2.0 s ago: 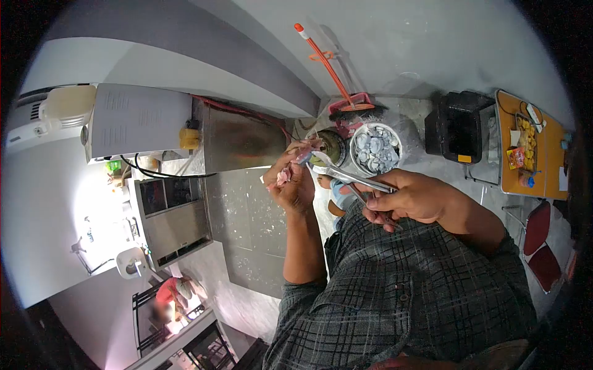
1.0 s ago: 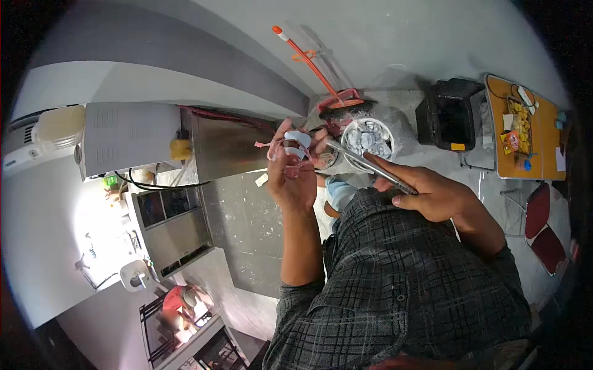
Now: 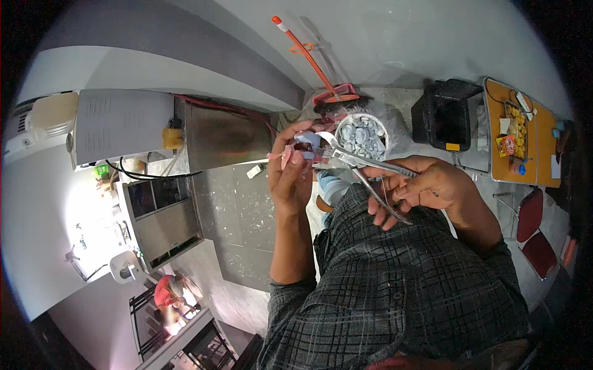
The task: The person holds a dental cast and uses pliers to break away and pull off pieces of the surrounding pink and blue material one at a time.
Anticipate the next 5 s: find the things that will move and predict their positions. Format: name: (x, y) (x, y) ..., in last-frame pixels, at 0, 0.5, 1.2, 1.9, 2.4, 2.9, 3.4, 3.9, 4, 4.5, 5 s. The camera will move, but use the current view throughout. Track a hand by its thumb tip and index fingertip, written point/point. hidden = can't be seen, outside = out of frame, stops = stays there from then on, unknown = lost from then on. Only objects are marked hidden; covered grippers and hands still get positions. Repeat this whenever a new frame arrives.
pink denture casting with blue plaster: (302, 152) (301, 156) (297, 147) (299, 167) (299, 166) (295, 152) (316, 160) (312, 155) (311, 154) (302, 162) (298, 182)
steel plaster pliers: (361, 165) (353, 166) (364, 160) (356, 188) (355, 184) (363, 165) (365, 172) (366, 165) (366, 164) (365, 187) (355, 205)
left hand: (298, 150)/(306, 121) (308, 169)/(301, 132) (271, 151)/(287, 116) (300, 178)/(307, 151) (300, 169)/(306, 150) (297, 149)/(297, 127) (333, 163)/(317, 122) (330, 162)/(300, 121) (329, 160)/(297, 121) (252, 160)/(305, 126) (248, 214)/(290, 175)
right hand: (401, 192)/(363, 171) (384, 186)/(359, 189) (385, 190)/(366, 160) (390, 217)/(360, 193) (381, 212)/(354, 200) (383, 201)/(364, 187) (392, 201)/(367, 159) (391, 194)/(368, 153) (392, 191)/(370, 151) (397, 214)/(371, 200) (385, 222)/(371, 231)

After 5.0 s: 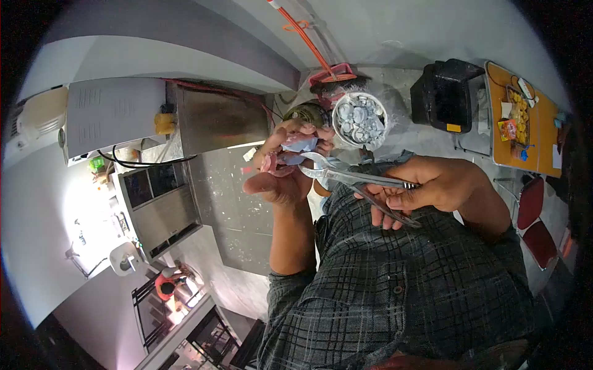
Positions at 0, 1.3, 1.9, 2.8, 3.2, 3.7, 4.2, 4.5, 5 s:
pink denture casting with blue plaster: (291, 155) (305, 143) (311, 126) (338, 100) (315, 92) (333, 111) (342, 111) (337, 98) (340, 98)
steel plaster pliers: (355, 180) (357, 169) (364, 156) (379, 139) (387, 132) (381, 141) (380, 144) (387, 138) (387, 140)
left hand: (238, 193)/(281, 148) (264, 158)/(312, 121) (253, 133)/(309, 94) (335, 116)/(346, 87) (257, 87)/(310, 62) (303, 91)/(347, 93) (326, 93)/(344, 90) (344, 111)/(338, 101) (338, 105)/(335, 104)
right hand: (388, 199)/(373, 209) (382, 195)/(375, 195) (393, 182)/(375, 193) (393, 160)/(390, 167) (412, 166)/(394, 130) (401, 173)/(378, 139) (401, 172)/(387, 166) (404, 168)/(390, 164) (410, 171)/(385, 155)

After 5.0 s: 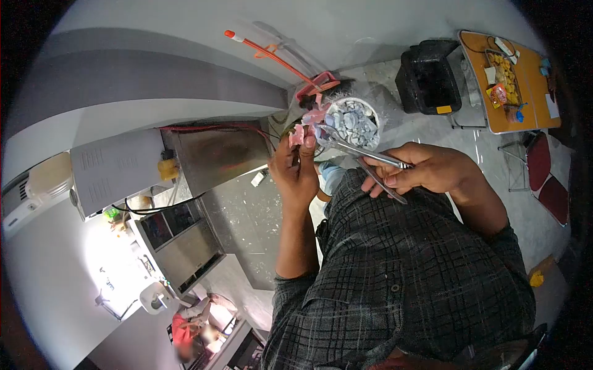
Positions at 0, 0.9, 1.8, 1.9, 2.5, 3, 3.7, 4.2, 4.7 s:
pink denture casting with blue plaster: (309, 125) (313, 133) (299, 123) (302, 122) (304, 119) (292, 116) (290, 125) (281, 140) (276, 149)
steel plaster pliers: (361, 154) (365, 161) (361, 162) (358, 160) (349, 157) (347, 158) (352, 161) (354, 163) (350, 170)
left hand: (308, 133)/(307, 131) (311, 138)/(307, 139) (296, 137)/(299, 123) (301, 139)/(305, 124) (303, 133)/(302, 121) (293, 133)/(288, 112) (287, 139)/(283, 120) (290, 139)/(278, 123) (291, 144)/(271, 132)
right hand: (387, 180)/(363, 168) (387, 183)/(368, 187) (393, 194)/(368, 176) (388, 189)/(364, 172) (368, 187)/(352, 174) (369, 187)/(348, 169) (382, 193)/(358, 176) (376, 195)/(357, 177) (370, 198)/(355, 191)

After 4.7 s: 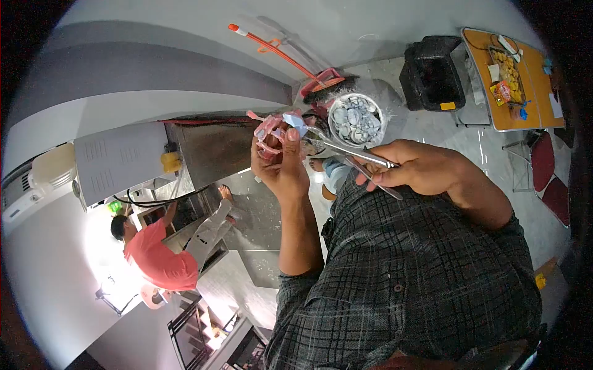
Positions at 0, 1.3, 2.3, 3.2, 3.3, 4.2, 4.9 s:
pink denture casting with blue plaster: (278, 132) (276, 112) (328, 128) (282, 132) (280, 132) (282, 138) (284, 141)
steel plaster pliers: (352, 154) (360, 118) (316, 82) (340, 146) (338, 154) (331, 159) (333, 167)
left hand: (293, 128)/(273, 116) (254, 110)/(263, 96) (340, 142)/(329, 114) (240, 138)/(251, 102) (240, 137)/(271, 105) (236, 144)/(290, 136) (244, 145)/(289, 149)
right hand: (373, 182)/(357, 176) (376, 151)/(355, 123) (342, 117)/(328, 94) (380, 166)/(347, 139) (381, 175)/(346, 149) (374, 175)/(348, 169) (380, 186)/(339, 169)

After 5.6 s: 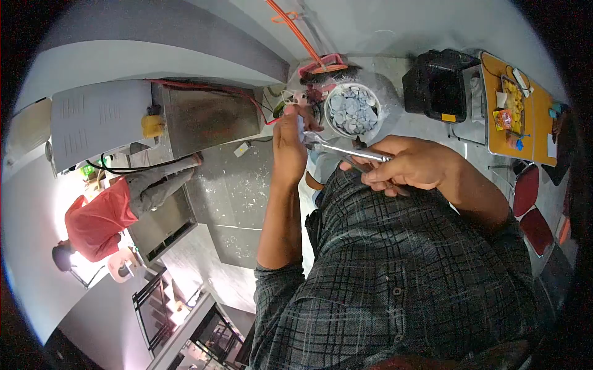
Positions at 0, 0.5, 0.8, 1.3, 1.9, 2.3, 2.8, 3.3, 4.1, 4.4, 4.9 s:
pink denture casting with blue plaster: (301, 118) (304, 116) (300, 112) (307, 113) (368, 127) (361, 148) (361, 144) (364, 141) (356, 127) (355, 123) (314, 133)
steel plaster pliers: (348, 154) (348, 149) (381, 111) (376, 123) (390, 66) (379, 70) (378, 63) (382, 62) (390, 53) (387, 50) (333, 56)
left hand: (290, 102)/(311, 121) (290, 99)/(314, 118) (256, 103)/(295, 100) (254, 105)/(299, 95) (311, 136)/(323, 123) (338, 135)/(338, 119) (334, 132)/(335, 119) (338, 130)/(339, 119) (328, 136)/(327, 114) (330, 136)/(331, 118) (298, 158)/(305, 149)
right hand: (368, 177)/(351, 171) (371, 172)/(359, 179) (392, 153)/(372, 117) (395, 169)/(376, 124) (387, 118)/(382, 89) (377, 129)/(369, 103) (377, 126)/(368, 97) (379, 122)/(372, 98) (378, 113)/(372, 90) (378, 111)/(373, 89) (338, 96)/(331, 105)

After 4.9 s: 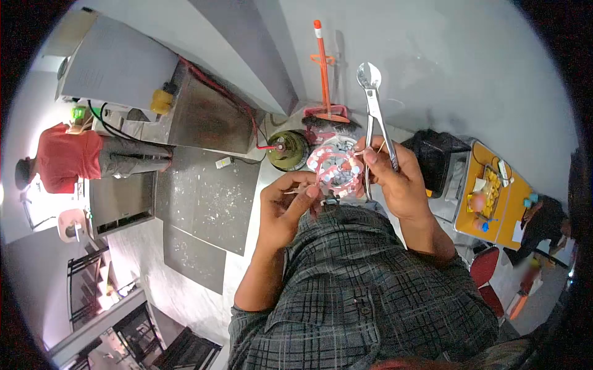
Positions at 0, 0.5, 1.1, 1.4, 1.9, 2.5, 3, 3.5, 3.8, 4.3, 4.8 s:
pink denture casting with blue plaster: (335, 168) (260, 179) (232, 191) (221, 189) (202, 174) (211, 185) (226, 168) (211, 174) (201, 172) (199, 175) (203, 171)
steel plaster pliers: (376, 116) (281, 113) (237, 132) (221, 136) (209, 119) (214, 135) (241, 138) (259, 151) (254, 190) (256, 192) (251, 183)
left hand: (312, 184)/(318, 180) (247, 189)/(250, 188) (224, 199)/(228, 198) (213, 197)/(218, 196) (190, 177)/(178, 170) (188, 171)/(210, 152) (185, 180)/(231, 147) (191, 163)/(216, 146) (191, 172)/(196, 151) (198, 178)/(200, 163) (208, 169)/(208, 156)
right hand: (370, 147)/(358, 151) (283, 153)/(282, 162) (247, 168)/(250, 173) (230, 168)/(236, 170) (211, 157)/(216, 156) (213, 180)/(213, 171) (232, 175)/(243, 162) (264, 205)/(258, 169) (277, 225)/(260, 181) (281, 226)/(265, 204) (262, 206)/(264, 200)

